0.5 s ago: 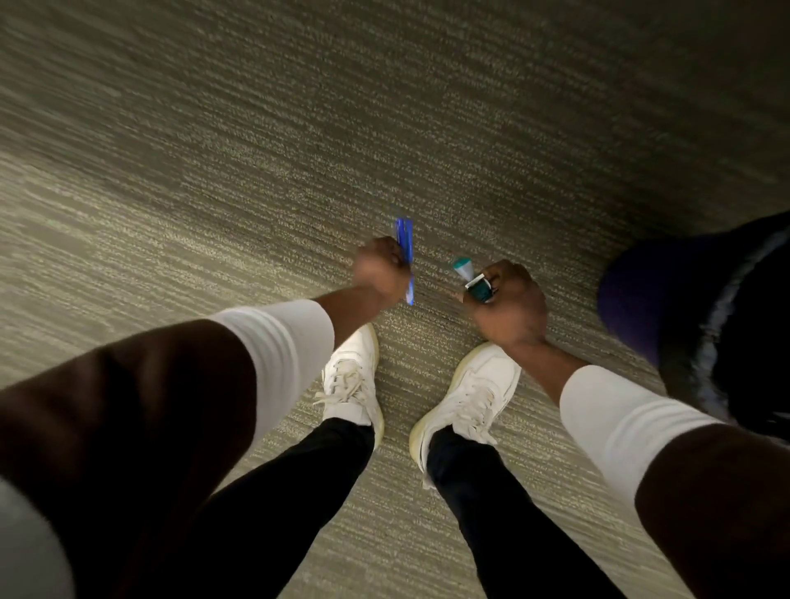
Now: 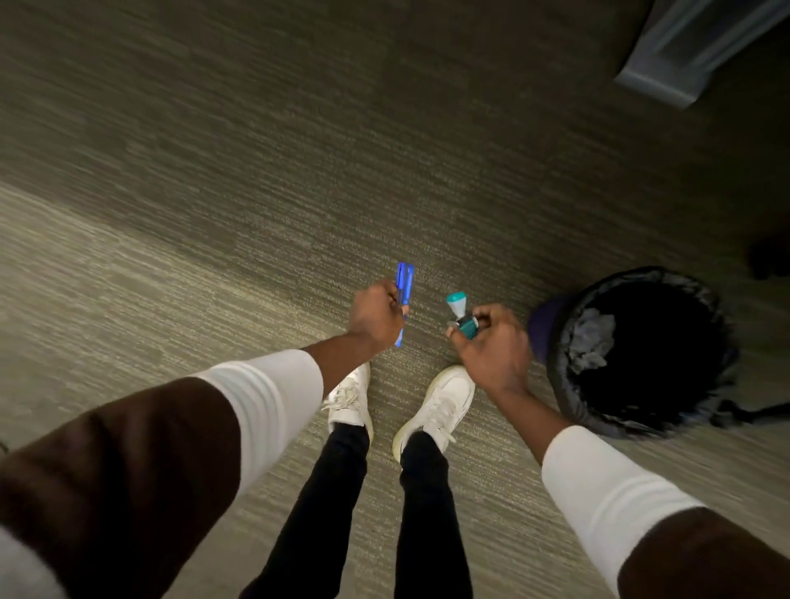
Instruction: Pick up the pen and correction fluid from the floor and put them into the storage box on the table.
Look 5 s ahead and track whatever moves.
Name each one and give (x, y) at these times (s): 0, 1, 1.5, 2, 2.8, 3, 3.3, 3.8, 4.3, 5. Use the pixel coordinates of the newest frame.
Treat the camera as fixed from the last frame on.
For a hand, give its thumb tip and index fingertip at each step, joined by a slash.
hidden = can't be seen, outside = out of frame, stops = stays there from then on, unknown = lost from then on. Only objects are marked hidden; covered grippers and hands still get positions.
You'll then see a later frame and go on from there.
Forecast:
pair of blue pens: (404, 300) (383, 275) (390, 77) hidden hidden hidden hidden hidden hidden hidden
correction fluid with teal cap: (463, 316) (599, 342) hidden hidden hidden hidden hidden hidden hidden hidden
left hand: (398, 307)/(400, 309) (386, 291)/(365, 282) (400, 140)/(347, 99) unknown
right hand: (448, 330)/(472, 318) (534, 358)/(578, 330) unknown

